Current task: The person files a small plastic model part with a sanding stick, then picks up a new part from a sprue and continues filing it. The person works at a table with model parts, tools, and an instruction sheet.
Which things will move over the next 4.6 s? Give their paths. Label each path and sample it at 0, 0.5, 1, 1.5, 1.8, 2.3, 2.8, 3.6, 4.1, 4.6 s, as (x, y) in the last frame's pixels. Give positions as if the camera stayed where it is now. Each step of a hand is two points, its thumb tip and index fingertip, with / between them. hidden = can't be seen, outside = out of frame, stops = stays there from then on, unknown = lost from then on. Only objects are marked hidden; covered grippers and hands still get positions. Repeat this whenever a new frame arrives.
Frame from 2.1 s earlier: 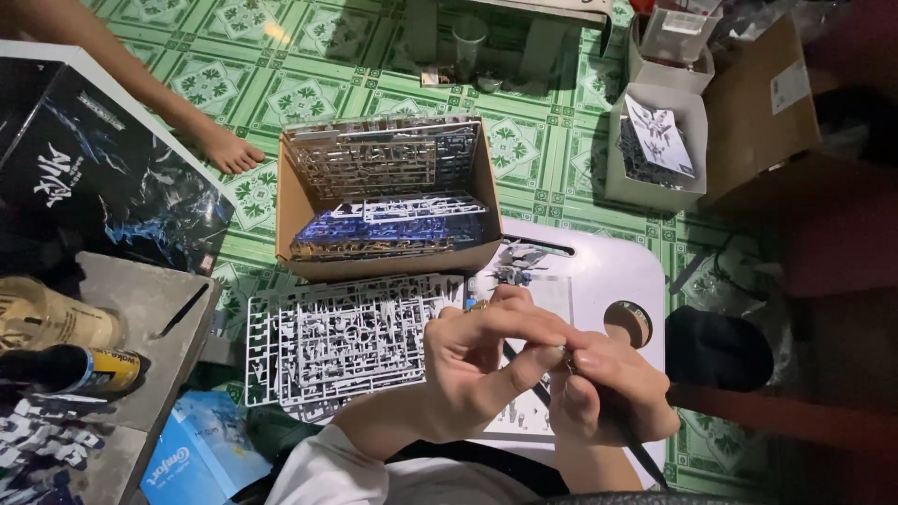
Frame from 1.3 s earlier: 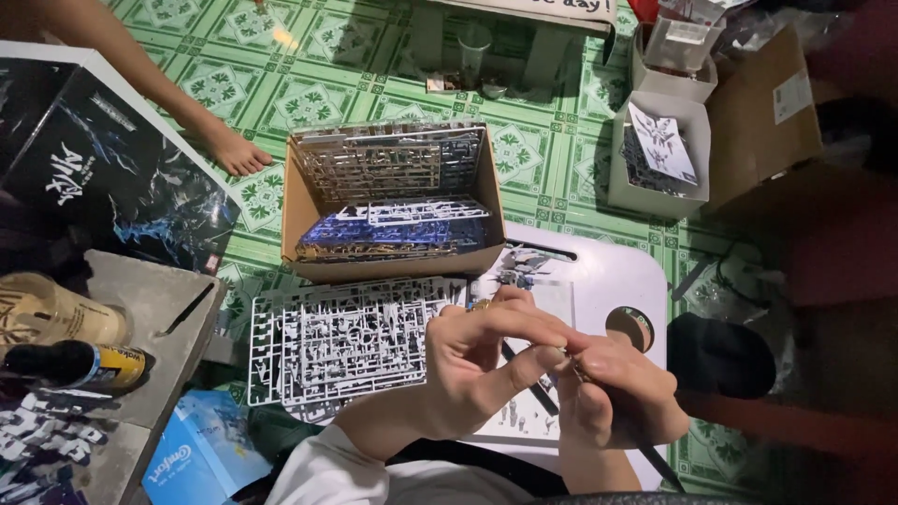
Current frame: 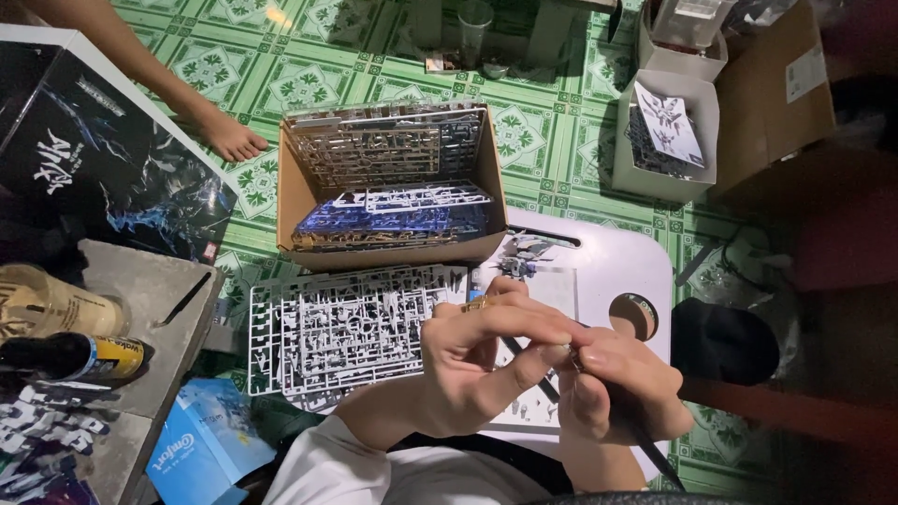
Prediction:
black hobby knife: (627, 421) (629, 420) (633, 408) (612, 407) (598, 401) (608, 396) (618, 395) (612, 408) (618, 414) (639, 430)
tiny plastic model part: (571, 348) (570, 348) (569, 336) (569, 320) (568, 316) (565, 314) (569, 318) (572, 335) (574, 347) (569, 350)
left hand: (561, 353)/(560, 346) (562, 353)/(561, 349) (562, 343)/(565, 339) (555, 337)/(562, 332) (559, 326)/(566, 318) (556, 320)/(560, 317) (558, 327)/(561, 323) (561, 341)/(564, 334) (563, 349)/(565, 345) (561, 358)/(564, 349)
right hand: (594, 380)/(596, 356) (590, 382)/(588, 361) (590, 352)/(596, 341) (572, 325)/(578, 320) (572, 309)/(584, 309) (573, 307)/(580, 308) (570, 322)/(587, 315) (579, 325)/(590, 333) (580, 350)/(592, 341) (604, 389)/(610, 366)

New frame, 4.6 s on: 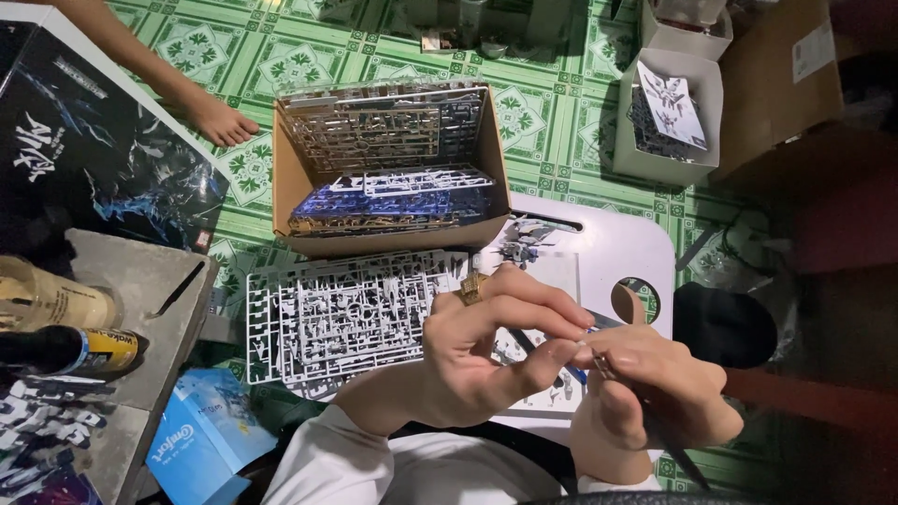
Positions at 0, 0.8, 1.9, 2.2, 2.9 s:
right hand: (615, 382)/(620, 358) (633, 398)/(627, 371) (631, 389)/(619, 361) (623, 389)/(617, 361) (623, 390)/(616, 360)

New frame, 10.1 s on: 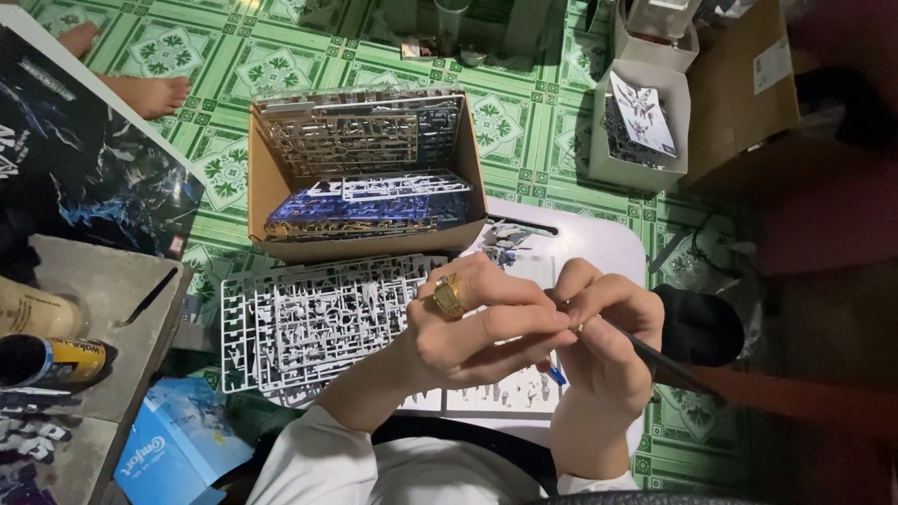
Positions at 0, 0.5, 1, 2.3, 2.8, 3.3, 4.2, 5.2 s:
black hobby knife: (650, 356) (642, 381) (634, 389) (627, 390) (631, 397) (646, 412) (628, 396) (640, 394)
tiny plastic model part: (578, 328) (570, 325) (567, 316) (564, 315) (574, 327) (570, 332) (574, 340) (578, 335)
left hand: (564, 334)/(565, 312) (560, 327)/(566, 313) (557, 311)/(565, 306) (563, 317)/(563, 306) (565, 325)/(567, 318) (559, 328)/(569, 323) (562, 339)/(567, 331) (560, 335)/(572, 329)
right hand: (589, 322)/(571, 325) (579, 324)/(571, 315) (572, 313)/(575, 303) (564, 317)/(569, 319) (574, 328)/(584, 324) (624, 368)/(612, 345) (581, 340)/(593, 328) (591, 334)/(596, 323)

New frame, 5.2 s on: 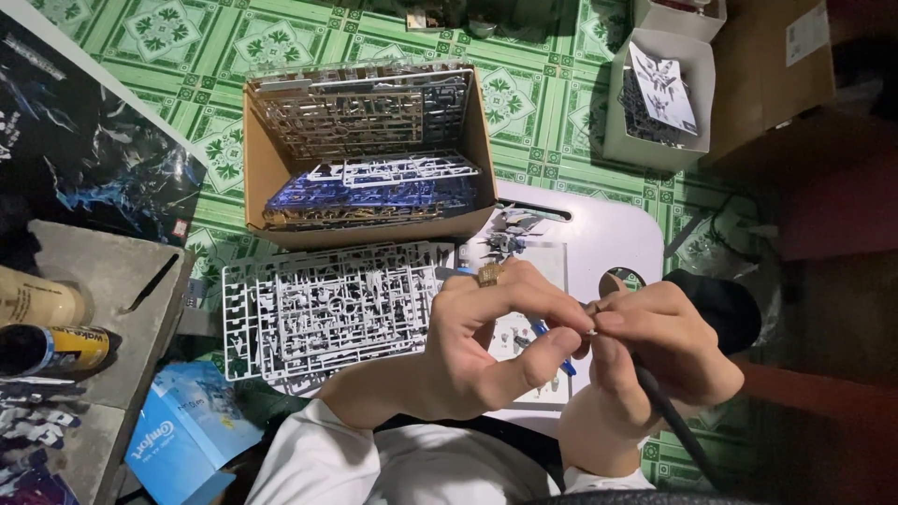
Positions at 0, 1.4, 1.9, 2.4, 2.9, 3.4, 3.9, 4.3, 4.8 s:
black hobby knife: (657, 397) (647, 363) (654, 361) (657, 374) (658, 391) (659, 402) (655, 405) stops
tiny plastic model part: (591, 332) (577, 286) (582, 288) (583, 304) (584, 321) (583, 322) (578, 335) stops
left hand: (571, 334)/(585, 328) (571, 294)/(575, 268) (571, 300)/(575, 278) (573, 318)/(578, 292) (575, 329)/(581, 307) (574, 328)/(574, 314) (573, 343)/(565, 326) (571, 349)/(564, 334) (575, 346)/(568, 327)
right hand: (605, 331)/(611, 318) (584, 284)/(583, 275) (588, 281)/(588, 273) (593, 304)/(594, 296) (595, 322)/(596, 310) (604, 333)/(603, 311) (616, 361)/(610, 341) stops

